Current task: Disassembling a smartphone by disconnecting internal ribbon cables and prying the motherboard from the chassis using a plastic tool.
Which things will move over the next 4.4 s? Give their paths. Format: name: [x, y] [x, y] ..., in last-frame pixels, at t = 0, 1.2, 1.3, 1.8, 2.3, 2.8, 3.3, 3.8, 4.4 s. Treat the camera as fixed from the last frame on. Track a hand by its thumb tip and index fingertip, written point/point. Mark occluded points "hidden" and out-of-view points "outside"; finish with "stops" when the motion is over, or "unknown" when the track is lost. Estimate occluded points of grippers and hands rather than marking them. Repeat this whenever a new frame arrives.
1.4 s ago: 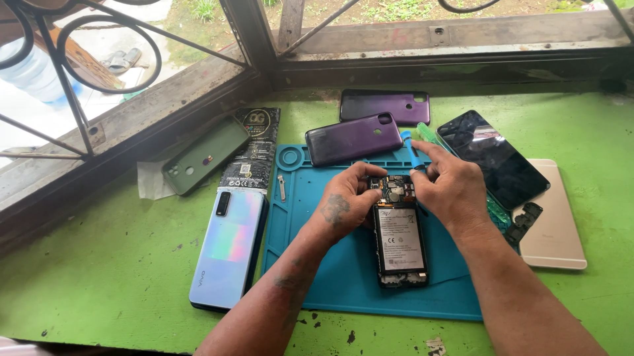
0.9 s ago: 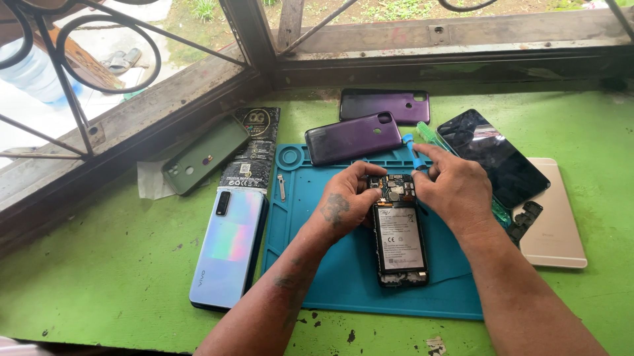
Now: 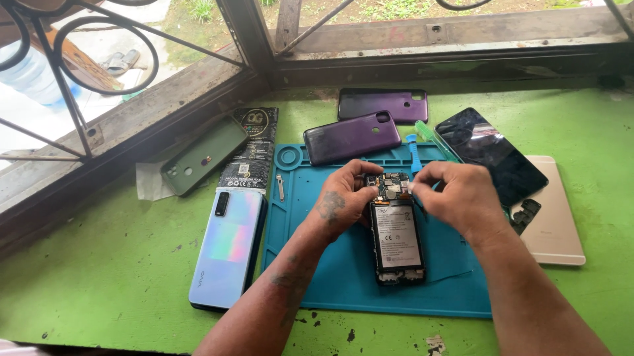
opened smartphone with exposed battery: [395, 227] [393, 227] [392, 226] [383, 223] stops
thin black pry tool: hidden [418, 205] [418, 205] [413, 195] [407, 186] [413, 182] [420, 179] [427, 175] [422, 166]
left hand: [375, 189]/[384, 171] [374, 187]/[380, 173] [371, 186]/[380, 167] [364, 185]/[372, 167] stops
right hand: [414, 185]/[415, 184] [442, 166]/[442, 174] [430, 188]/[426, 182] [414, 194]/[408, 183] [423, 191]/[417, 178] [419, 192]/[414, 187] [420, 186]/[419, 188] [426, 165]/[427, 167] [425, 163]/[427, 152]

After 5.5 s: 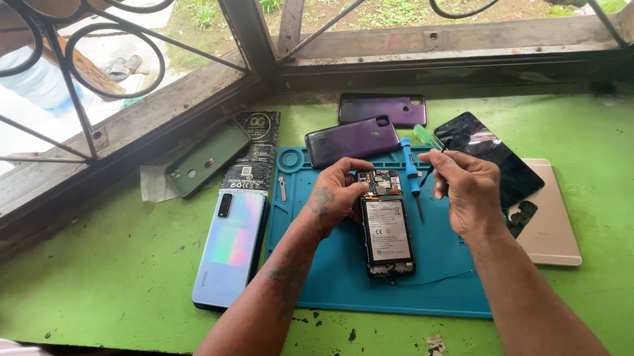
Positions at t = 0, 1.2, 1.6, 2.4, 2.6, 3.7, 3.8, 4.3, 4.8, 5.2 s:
thin black pry tool: [433, 165] [423, 167] [417, 173] [410, 177] [408, 177] [402, 179] [403, 178] [403, 179] [411, 175] [399, 180]
left hand: [366, 185]/[374, 167] [368, 184]/[375, 167] [367, 184]/[375, 167] [367, 186]/[375, 168] [368, 186]/[380, 171] [372, 194]/[360, 152] stops
right hand: [432, 153]/[428, 155] [425, 163]/[427, 144] [417, 168]/[419, 152] [411, 169]/[410, 157] [409, 170]/[409, 158] [404, 175]/[401, 162] [405, 175]/[400, 163] [404, 176]/[401, 164] [411, 168]/[411, 158] [401, 173]/[402, 165]

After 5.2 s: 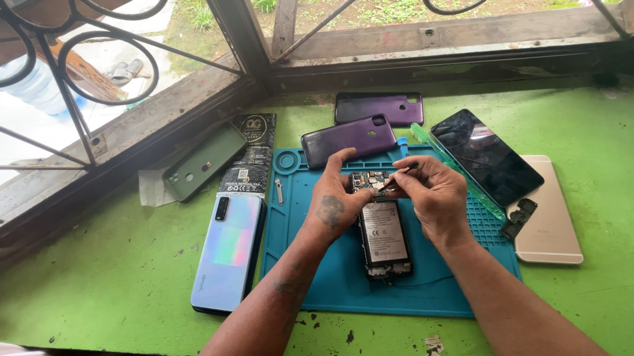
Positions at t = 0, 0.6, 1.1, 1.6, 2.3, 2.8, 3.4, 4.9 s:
right hand: [398, 172]/[398, 165] [397, 173]/[396, 166] [394, 174]/[395, 167] [387, 174]/[387, 166] [386, 173]/[385, 162] stops

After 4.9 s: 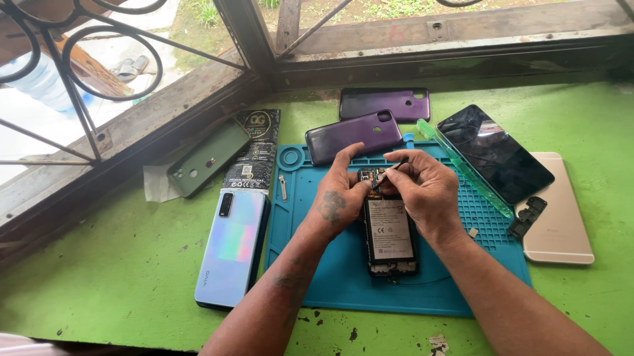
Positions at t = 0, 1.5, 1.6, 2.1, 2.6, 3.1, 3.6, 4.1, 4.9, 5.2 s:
thin black pry tool: [390, 174] [386, 169] [386, 169] [387, 169] [388, 169] [390, 168] [414, 154] [410, 172] [411, 161] [412, 168]
right hand: [390, 169]/[388, 156] [387, 170]/[384, 146] [387, 170]/[383, 145] [388, 169]/[384, 144] [388, 170]/[386, 143] [389, 169]/[388, 141] [413, 154]/[418, 125] [406, 170]/[408, 146] [402, 161]/[402, 150] [409, 162]/[407, 148]

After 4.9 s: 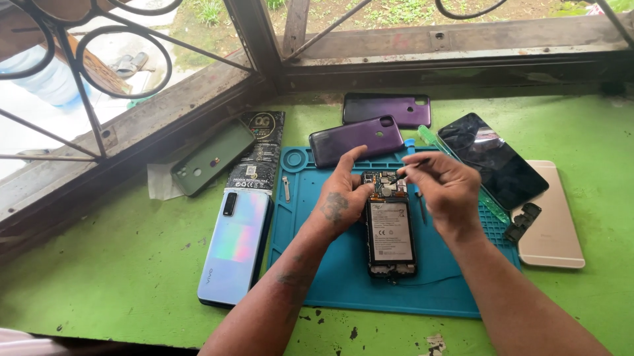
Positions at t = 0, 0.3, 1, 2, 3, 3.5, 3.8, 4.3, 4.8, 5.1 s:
opened smartphone with exposed battery: [389, 223] [388, 224] [389, 223] [389, 223] [389, 221] [388, 219] [388, 215] [389, 210] [388, 207] [389, 204]
thin black pry tool: [413, 165] [414, 172] [396, 180] [402, 177] hidden hidden [431, 200] stops
left hand: [368, 187]/[366, 147] [369, 188]/[365, 149] [369, 186]/[365, 147] [361, 176]/[371, 155] [367, 184]/[368, 151] [365, 183]/[365, 150] [365, 180]/[364, 148] [360, 178]/[357, 148] [359, 176]/[355, 147] [355, 172]/[350, 144]
right hand: [404, 165]/[404, 155] [410, 166]/[409, 153] [392, 176]/[391, 168] [401, 171]/[400, 163] [421, 179]/[412, 163] [436, 182]/[419, 159] [434, 184]/[414, 159] [430, 184]/[412, 160] [434, 176]/[424, 158] [434, 158]/[429, 162]

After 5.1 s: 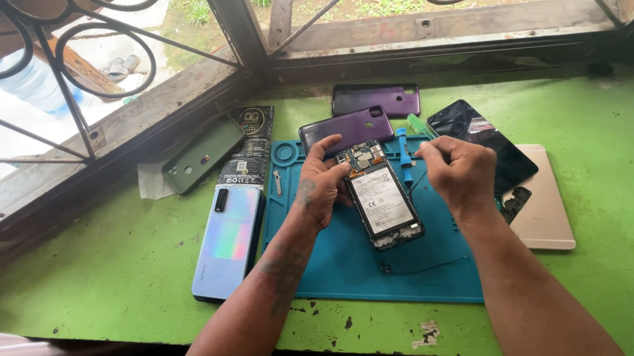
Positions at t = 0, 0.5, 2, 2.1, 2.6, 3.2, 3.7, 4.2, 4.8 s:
opened smartphone with exposed battery: [380, 195] [381, 186] [402, 169] [402, 179] [381, 206] [366, 186] stops
left hand: [345, 165]/[339, 137] [341, 161]/[331, 135] [369, 168]/[362, 144] [373, 172]/[376, 158] [387, 194]/[392, 183] [368, 170]/[371, 164] stops
right hand: [424, 147]/[418, 151] [398, 167]/[390, 172] [425, 162]/[447, 108] [425, 166]/[442, 112] [427, 147]/[423, 125] [434, 167]/[427, 156] [418, 185]/[417, 166] [417, 190]/[415, 157] [403, 194]/[422, 161]

